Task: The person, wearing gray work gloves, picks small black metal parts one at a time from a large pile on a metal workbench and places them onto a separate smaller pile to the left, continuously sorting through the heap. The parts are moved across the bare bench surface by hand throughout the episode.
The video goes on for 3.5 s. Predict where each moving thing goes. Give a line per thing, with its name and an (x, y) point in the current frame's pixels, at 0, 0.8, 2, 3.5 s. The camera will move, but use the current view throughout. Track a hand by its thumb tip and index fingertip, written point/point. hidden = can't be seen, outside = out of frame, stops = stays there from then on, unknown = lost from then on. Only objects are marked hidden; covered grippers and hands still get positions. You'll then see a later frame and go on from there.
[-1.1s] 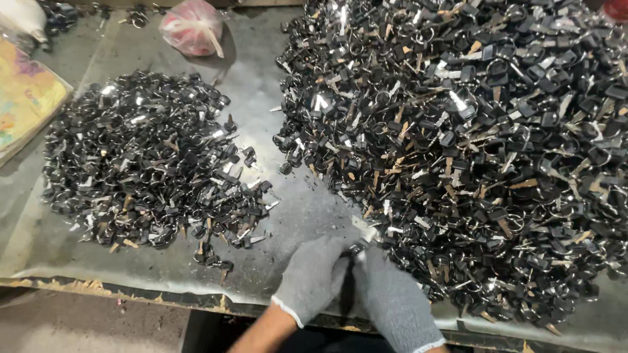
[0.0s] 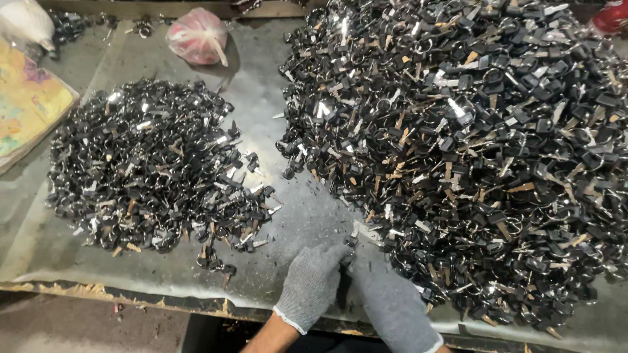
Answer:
left hand: (333, 267)/(345, 244) (340, 276)/(334, 277) (340, 272)/(342, 263) (335, 270)/(337, 258)
right hand: (366, 280)/(361, 253) (364, 282)/(369, 275) (371, 278)/(378, 243) (358, 271)/(368, 256)

